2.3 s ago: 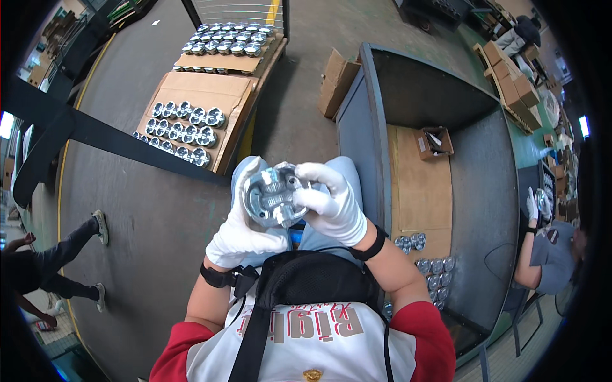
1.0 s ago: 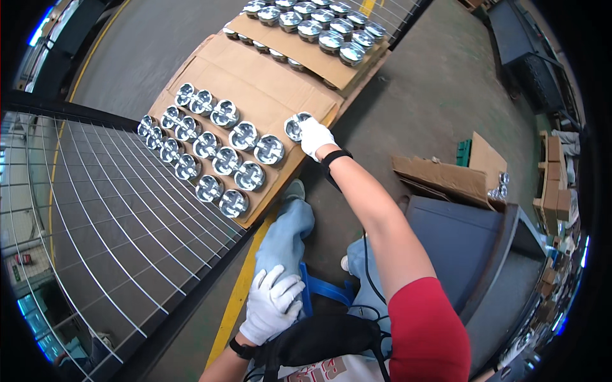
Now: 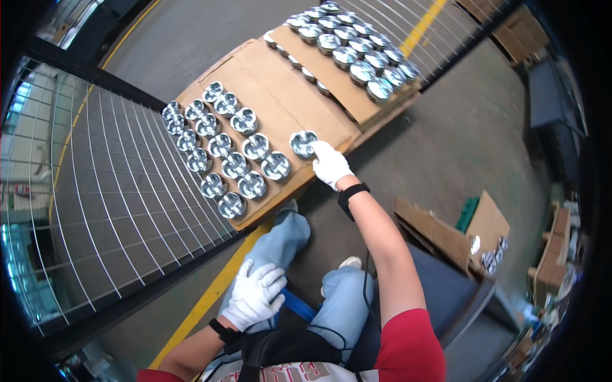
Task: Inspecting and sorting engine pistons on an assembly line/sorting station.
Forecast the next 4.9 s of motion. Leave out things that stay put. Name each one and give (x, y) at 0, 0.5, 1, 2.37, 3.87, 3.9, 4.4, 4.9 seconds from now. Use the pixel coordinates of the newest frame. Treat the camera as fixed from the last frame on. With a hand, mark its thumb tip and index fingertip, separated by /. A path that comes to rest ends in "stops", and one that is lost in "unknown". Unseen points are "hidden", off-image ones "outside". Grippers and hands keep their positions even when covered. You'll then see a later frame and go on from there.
silver engine piston: (303, 144) (296, 120) (204, 77) (187, 97) stops
silver engine piston: hidden hidden hidden hidden outside outside (293, 378) (297, 376)
left hand: (282, 298)/(285, 283) (297, 271)/(292, 269) (273, 246)/(269, 249) (289, 268)/(280, 272) outside outside outside outside
right hand: (317, 161)/(315, 147) (295, 126)/(300, 127) (203, 85)/(209, 82) (252, 214)/(248, 208) outside outside (295, 375)/(293, 375) (298, 365)/(300, 362)

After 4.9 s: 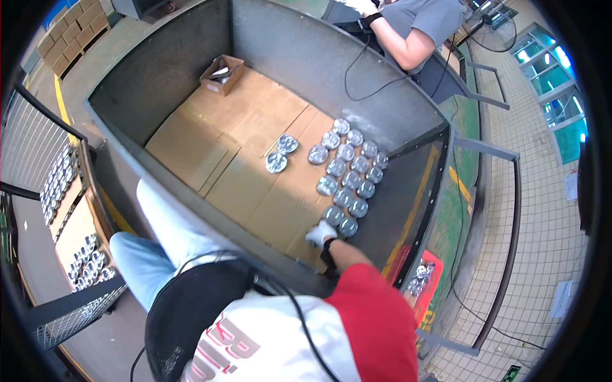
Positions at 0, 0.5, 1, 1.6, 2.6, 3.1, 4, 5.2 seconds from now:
silver engine piston: (316, 238) (235, 183) (64, 240) (71, 261) (94, 246) (92, 256) (92, 272) (82, 225)
left hand: outside outside (78, 277)/(81, 258) (79, 252)/(98, 231) (78, 273)/(92, 246) (79, 280)/(89, 246) (91, 294)/(85, 255) (108, 261)/(103, 263)
right hand: (302, 237)/(304, 234) (255, 162)/(247, 160) (80, 173)/(79, 205) (71, 205)/(82, 228) (112, 254)/(93, 237) (110, 261)/(75, 239) (120, 272)/(84, 240) (82, 225)/(83, 215)

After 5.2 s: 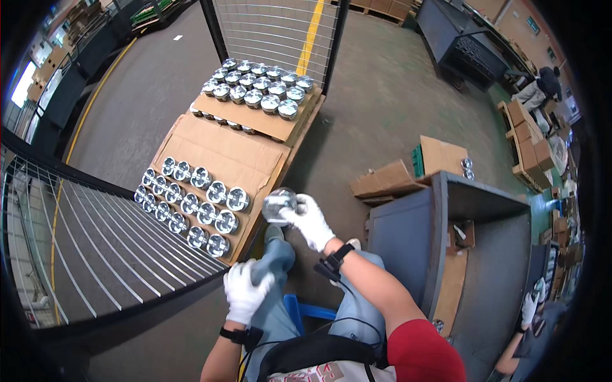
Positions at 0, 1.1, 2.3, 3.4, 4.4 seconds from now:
silver engine piston: (279, 206) (283, 128) stops
right hand: (282, 211)/(289, 198) (285, 126)/(289, 126) (288, 115)/(290, 116) (283, 126)/(288, 127) (288, 116)/(293, 117)

